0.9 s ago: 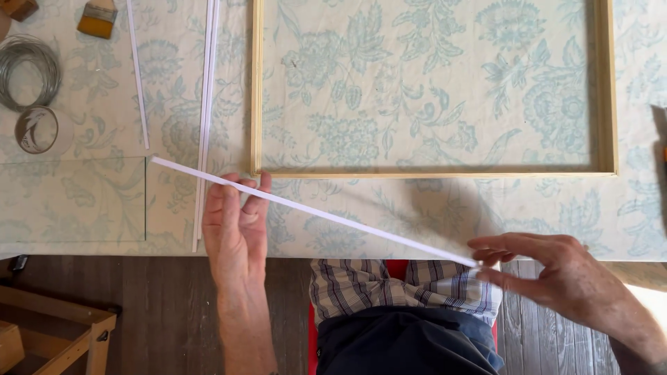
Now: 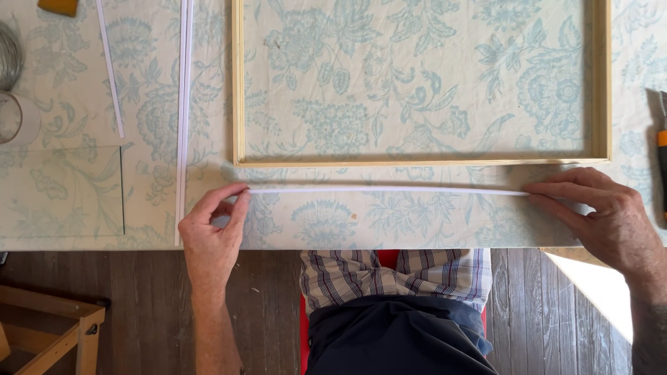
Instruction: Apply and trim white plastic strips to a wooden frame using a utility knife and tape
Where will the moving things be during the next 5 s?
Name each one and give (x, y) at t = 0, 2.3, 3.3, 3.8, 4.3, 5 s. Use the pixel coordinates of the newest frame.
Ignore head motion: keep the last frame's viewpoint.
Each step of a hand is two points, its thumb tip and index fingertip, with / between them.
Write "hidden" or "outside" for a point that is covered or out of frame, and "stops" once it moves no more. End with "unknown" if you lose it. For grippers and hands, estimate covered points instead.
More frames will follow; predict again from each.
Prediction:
white plastic strip: (386, 189) (342, 191) stops
roll of white tape: (12, 118) (2, 151) (286, 312) (226, 341) (217, 333) (185, 334)
clear glass pane: (58, 192) (58, 192) (34, 195) (28, 199) (59, 221) (77, 213)
left hand: (247, 197)/(248, 189) (77, 174)/(59, 164) (82, 246)/(76, 145) (87, 249)/(91, 159) (126, 257)/(105, 169) (154, 256)/(141, 167)
right hand: (539, 204)/(530, 189) (430, 213)/(429, 189) (328, 308)/(316, 308) (262, 340)/(273, 346) (258, 333)/(262, 337) (230, 340)/(241, 341)

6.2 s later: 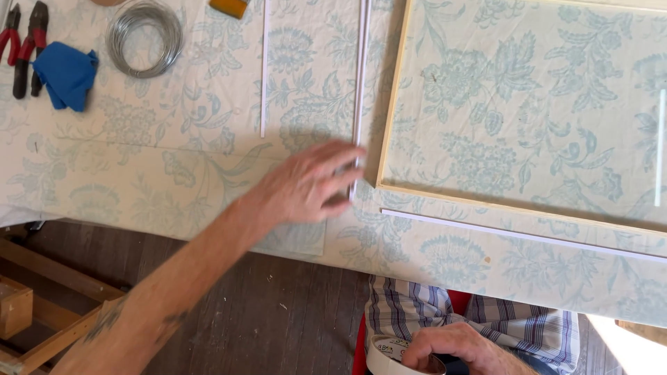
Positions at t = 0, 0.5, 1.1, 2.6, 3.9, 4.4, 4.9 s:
roll of white tape: (402, 358) (414, 369) (371, 351) outside (372, 339) (368, 347) (362, 344)
clear glass pane: (188, 196) (181, 205) (217, 211) stops
bunch of long white plastic strips: (362, 78) (361, 131) stops
left hand: (352, 202)/(361, 171) (276, 260)/(288, 161) (294, 272)/(307, 174) (376, 297)/(358, 242) (336, 359)/(325, 336) (379, 363)/(360, 323) (374, 359)/(363, 317)
right hand: outside/(408, 373) (418, 349)/(421, 370) outside/(383, 372) outside outside/(384, 357) outside/(398, 329) (396, 359)/(390, 341)

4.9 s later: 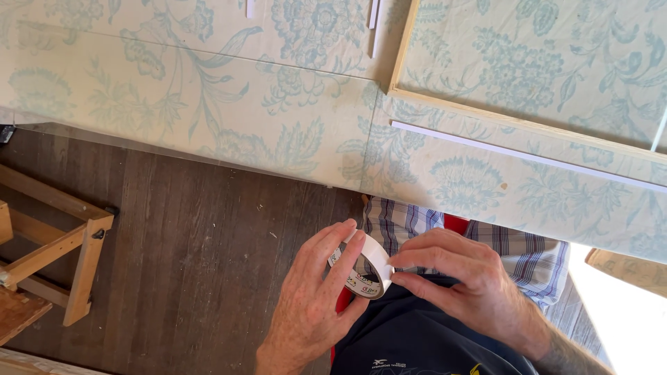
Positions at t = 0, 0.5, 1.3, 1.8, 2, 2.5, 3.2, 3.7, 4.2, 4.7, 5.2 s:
roll of white tape: (360, 265) (370, 263) (383, 275) (386, 261) (402, 250) (377, 198) (357, 187) (337, 244) (332, 238) (328, 233) (326, 232)
left hand: (370, 280)/(363, 237) (395, 294)/(355, 225) (378, 279)/(340, 225) (378, 252)/(350, 223) (382, 240)/(353, 213) (326, 177)/(321, 187) (324, 166)/(307, 189) (322, 204)/(321, 192) (326, 228)/(322, 183) (326, 218)/(327, 185) (324, 217)/(327, 186)
right hand: (396, 281)/(392, 262) (403, 257)/(400, 252) (379, 217)/(370, 215) (394, 279)/(390, 228) (402, 271)/(376, 216) (359, 212)/(351, 182) (365, 201)/(351, 173) (348, 249)/(333, 222) (346, 250)/(339, 228) (367, 204)/(363, 192) (360, 186)/(344, 171)

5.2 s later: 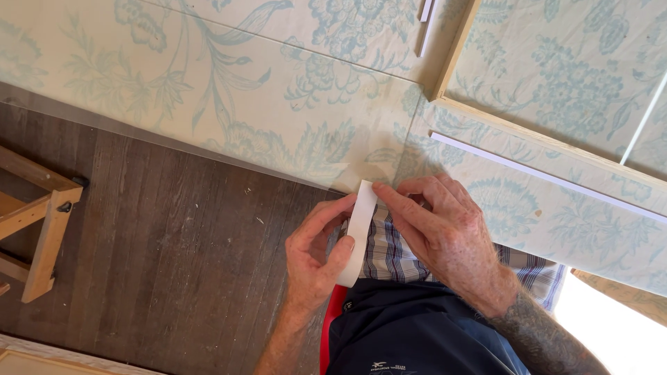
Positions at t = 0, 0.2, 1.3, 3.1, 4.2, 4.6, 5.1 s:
orange and black utility knife: hidden hidden hidden outside (435, 225) stops
left hand: (352, 236)/(354, 199) (356, 241)/(358, 203) (351, 232)/(356, 208) (360, 212)/(365, 204) (359, 212)/(365, 211) stops
right hand: (393, 203)/(377, 186) (399, 205)/(387, 185) (393, 205)/(380, 191) (622, 267)/(635, 221) (445, 247)/(420, 217) (444, 244)/(413, 217) (452, 246)/(412, 221)

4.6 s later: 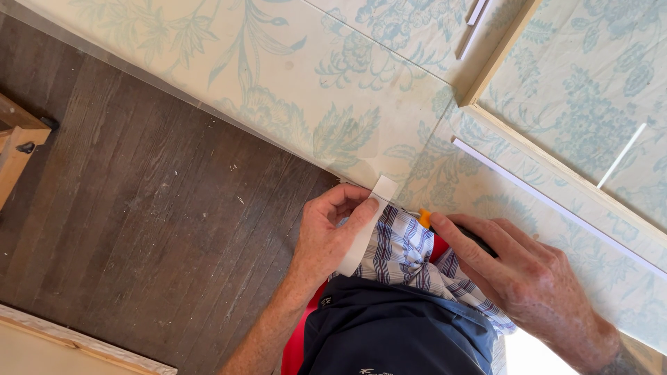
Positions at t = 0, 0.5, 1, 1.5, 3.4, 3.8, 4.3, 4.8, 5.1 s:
orange and black utility knife: (450, 229) (451, 232) (461, 235) (495, 252) (498, 235) (469, 231) (461, 221) stops
left hand: (375, 203)/(379, 203) (376, 202)/(377, 204) (376, 202)/(377, 205) (372, 203)/(375, 205) outside (391, 210)/(388, 202) (394, 204)/(396, 197) stops
right hand: (458, 250)/(435, 218) (467, 253)/(434, 221) (483, 254)/(443, 224) (496, 276)/(491, 233) (489, 261)/(498, 210) (478, 248)/(452, 222) (476, 236)/(445, 212) stops

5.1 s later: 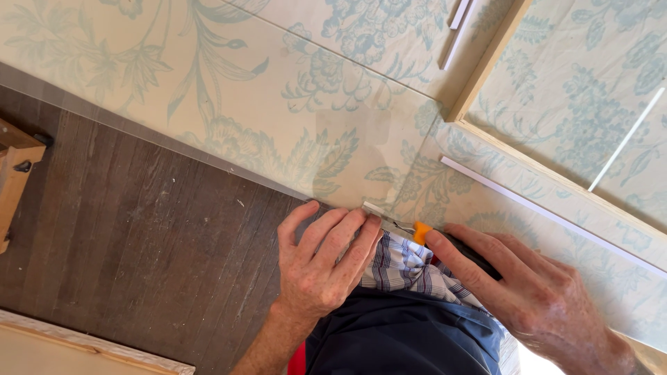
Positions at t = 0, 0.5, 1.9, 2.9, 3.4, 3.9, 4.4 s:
orange and black utility knife: (450, 244) (450, 245) (457, 263) (448, 248) (453, 248) (476, 258) (449, 251)
left hand: (382, 230)/(378, 220) (379, 228)/(377, 220) (377, 229)/(371, 227) (377, 230)/(373, 223) (379, 227)/(372, 223) (378, 227)/(369, 228) (358, 231)/(369, 225)
right hand: (465, 262)/(427, 234) (470, 261)/(426, 235) (470, 287)/(442, 258) (462, 269)/(425, 241) (476, 264)/(432, 238) (518, 274)/(462, 247) (462, 273)/(428, 247)

